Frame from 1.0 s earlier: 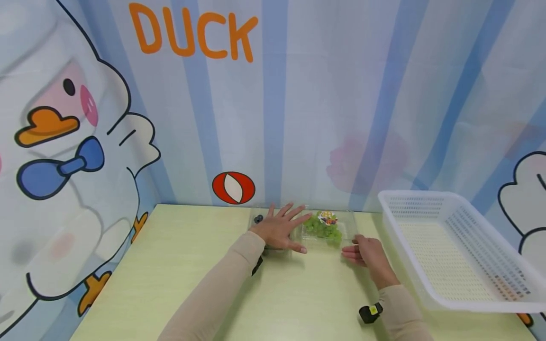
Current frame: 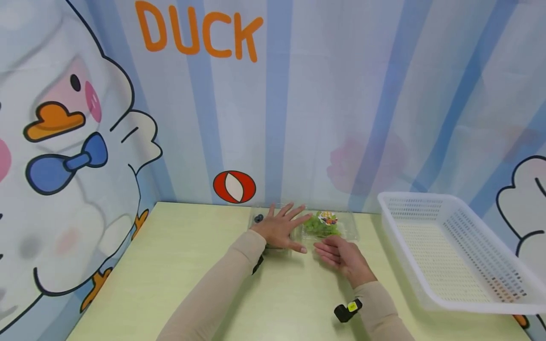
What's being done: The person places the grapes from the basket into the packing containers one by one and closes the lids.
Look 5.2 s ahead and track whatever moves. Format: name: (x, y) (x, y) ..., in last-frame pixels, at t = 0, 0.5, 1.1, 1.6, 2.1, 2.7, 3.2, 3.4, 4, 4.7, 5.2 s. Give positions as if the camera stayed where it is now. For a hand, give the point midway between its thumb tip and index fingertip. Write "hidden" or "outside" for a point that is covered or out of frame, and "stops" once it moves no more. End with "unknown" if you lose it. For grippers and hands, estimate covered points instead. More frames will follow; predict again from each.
right hand: (319, 233) (312, 231) (300, 230) stops

